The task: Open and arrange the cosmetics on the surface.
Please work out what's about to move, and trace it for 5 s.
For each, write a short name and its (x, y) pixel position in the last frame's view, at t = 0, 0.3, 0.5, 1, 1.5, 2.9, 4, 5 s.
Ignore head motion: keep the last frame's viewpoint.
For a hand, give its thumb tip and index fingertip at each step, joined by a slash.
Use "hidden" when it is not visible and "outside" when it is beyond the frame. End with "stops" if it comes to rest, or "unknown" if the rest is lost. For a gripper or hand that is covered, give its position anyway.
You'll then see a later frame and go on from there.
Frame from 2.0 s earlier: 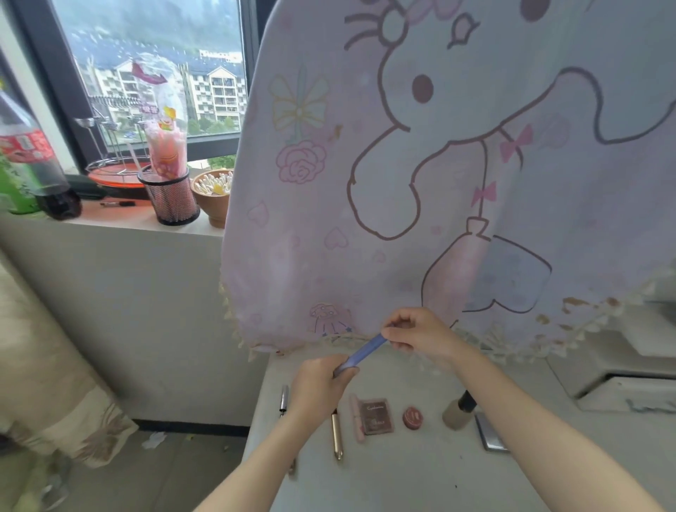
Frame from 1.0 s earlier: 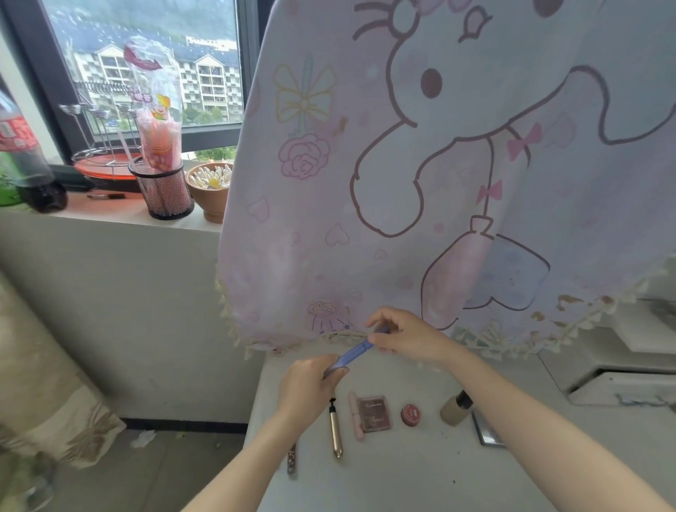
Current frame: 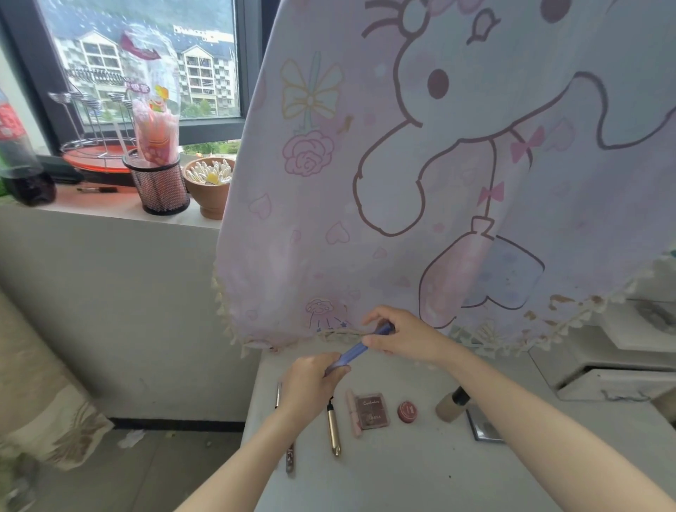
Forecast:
blue cosmetic pen: (342, 360) (342, 361) (343, 363) (341, 357) (344, 356) (334, 407) (316, 418) (308, 429)
blue pen cap: (380, 333) (375, 341) (375, 344) (373, 339) (375, 342) (351, 371) (303, 388) (303, 388)
pink and silver lipstick tube: (355, 423) (355, 423) (355, 423) (355, 423) (355, 423) hidden (356, 420) (354, 392)
pink lipstick cap: (350, 400) (350, 400) (350, 400) (350, 400) (350, 400) (350, 400) (350, 397) (355, 373)
left hand: (344, 361)/(333, 372) (347, 364)/(334, 379) (350, 363)/(343, 374) (346, 361)/(338, 375) (349, 358)/(338, 370) (332, 421)/(323, 427) (318, 426)/(302, 431) (320, 410)/(309, 409)
right hand: (360, 333)/(362, 330) (365, 333)/(374, 340) (366, 323)/(384, 338) (367, 325)/(370, 331) (371, 328)/(376, 332) (347, 362)/(345, 359) (360, 402)/(358, 412) (354, 367)/(358, 374)

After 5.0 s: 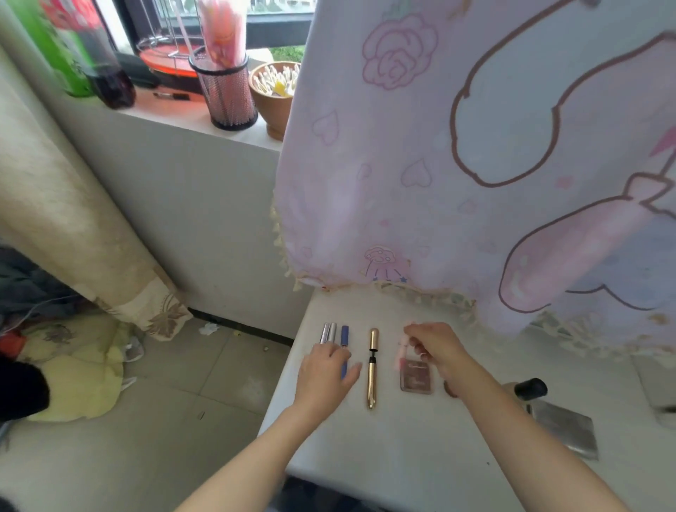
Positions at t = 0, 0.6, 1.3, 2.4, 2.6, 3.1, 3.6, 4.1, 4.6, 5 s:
pink and silver lipstick tube: (400, 358) (411, 322) (405, 329) (356, 335) (351, 350) (323, 359) (359, 356) (373, 353) (381, 364) (380, 356)
pink lipstick cap: (406, 339) (433, 313) (432, 316) (427, 331) (422, 352) (403, 392) (403, 404) stops
left hand: (361, 364)/(350, 359) (408, 320)/(397, 321) (403, 330)/(394, 336) (355, 347)/(364, 353) (350, 360)/(359, 367) (333, 372)/(327, 376) (362, 368)/(367, 364) (375, 365)/(386, 359) (382, 374)/(392, 373) (385, 374)/(392, 377)
right hand: (406, 330)/(409, 339) (438, 297)/(440, 311) (432, 308)/(430, 311) (438, 338)/(432, 328) (423, 359)/(418, 352) (401, 394)/(398, 387) (382, 350)/(375, 340) (373, 344)/(371, 343) (377, 343)/(372, 342) (375, 331)/(371, 336)

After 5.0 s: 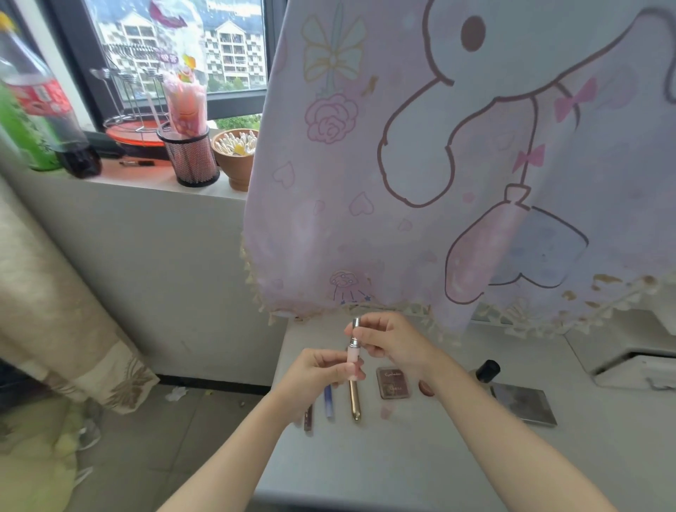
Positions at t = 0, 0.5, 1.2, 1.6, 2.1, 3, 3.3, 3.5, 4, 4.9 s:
pink and silver lipstick tube: (354, 349) (340, 339) (348, 338) (349, 340) (361, 360) (364, 391) (361, 393) stops
square eyeshadow palette: (393, 383) (393, 383) (393, 383) (393, 383) (393, 383) (393, 383) (393, 383) (393, 383) (392, 377) (418, 309)
left hand: (361, 367)/(367, 368) (345, 353)/(351, 364) (349, 348)/(361, 357) (356, 350)/(359, 363) (363, 368)/(370, 368) (353, 394)/(345, 400) (350, 391)/(342, 399) (351, 391)/(340, 398) (354, 383)/(349, 390) (393, 327)/(383, 301)
right hand: (347, 332)/(344, 334) (337, 319)/(344, 322) (342, 315)/(354, 314) (346, 316)/(343, 315) (356, 339)/(360, 342) (357, 376)/(371, 378) (353, 379)/(368, 381) (364, 368)/(376, 383) (406, 387)/(405, 370) (413, 331)/(405, 298)

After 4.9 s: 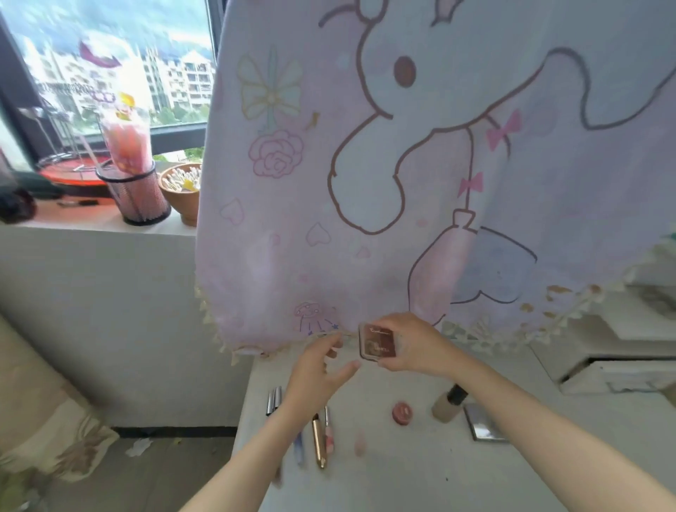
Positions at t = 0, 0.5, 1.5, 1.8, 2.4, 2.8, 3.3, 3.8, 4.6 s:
square eyeshadow palette: (377, 342) (392, 344) (383, 350) (374, 350) (362, 357) (365, 379) (369, 395) (369, 407) (371, 405)
left hand: (357, 360)/(346, 332) (382, 364)/(367, 313) (387, 373)/(389, 336) (378, 374)/(382, 344) (361, 376)/(361, 336) (362, 401)/(355, 355) (364, 417)/(352, 384) (359, 420)/(347, 402) (345, 400)/(338, 387)
right hand: (377, 362)/(368, 327) (391, 359)/(377, 320) (385, 363)/(369, 333) (375, 363)/(360, 333) (370, 345)/(358, 330) (370, 350)/(368, 351) (370, 370)/(371, 377) (366, 374)/(364, 385) (401, 407)/(396, 394)

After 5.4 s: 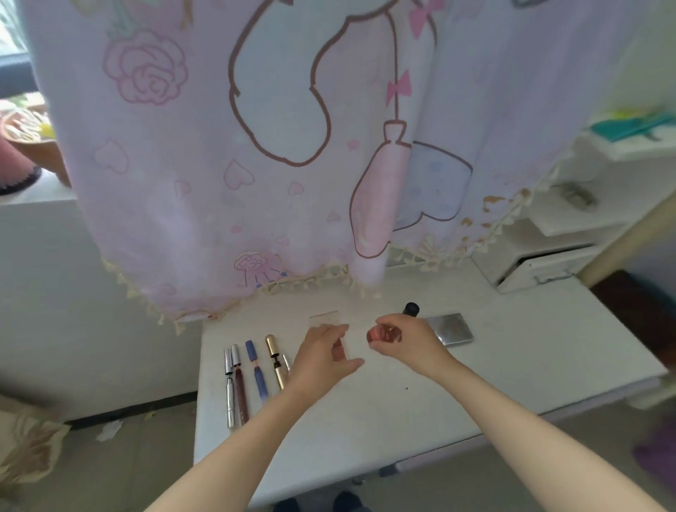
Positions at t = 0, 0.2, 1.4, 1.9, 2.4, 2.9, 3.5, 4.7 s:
small round red makeup pot: (381, 336) (393, 326) (450, 339) (459, 332) (456, 338) (396, 352) (379, 374) (383, 365)
round pink pot lid: (382, 333) (394, 323) (450, 329) (461, 318) (476, 315) (435, 328) (401, 363) (388, 360)
left hand: (360, 355)/(348, 321) (391, 353)/(372, 310) (453, 341)/(440, 330) (464, 327)/(469, 320) (465, 337)/(464, 324) (403, 363)/(395, 341) (386, 377)/(369, 365) (391, 368)/(381, 353)
right hand: (369, 343)/(373, 323) (377, 337)/(376, 323) (438, 336)/(448, 337) (449, 312)/(437, 301) (468, 329)/(465, 320) (434, 345)/(424, 329) (406, 373)/(392, 360) (428, 323)/(420, 300)

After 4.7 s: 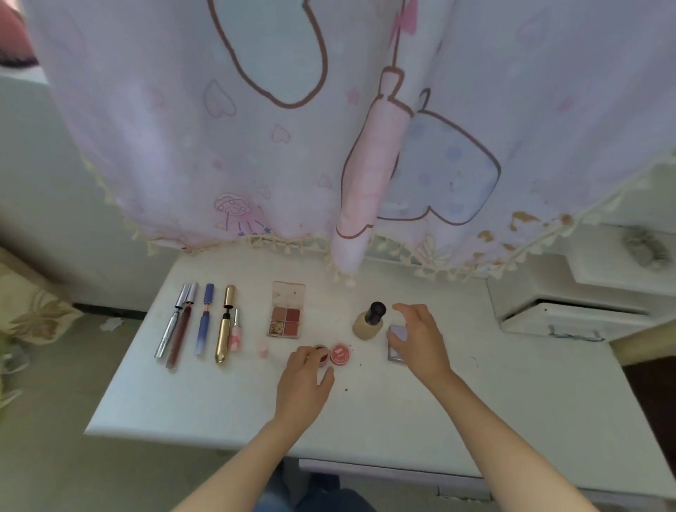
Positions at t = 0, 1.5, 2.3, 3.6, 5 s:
beige foundation bottle: (365, 326) (427, 306) (399, 333) (338, 290) (342, 313)
black bottle cap: (375, 312) (473, 297) (443, 323) (423, 286) (376, 321)
left hand: (330, 362)/(328, 343) (452, 331)/(446, 321) (433, 370)/(418, 347) (355, 310)/(349, 292) (353, 319)/(336, 292)
right hand: (390, 331)/(392, 303) (466, 311)/(470, 295) (423, 329)/(446, 328) (412, 288)/(412, 270) (397, 357)/(404, 311)

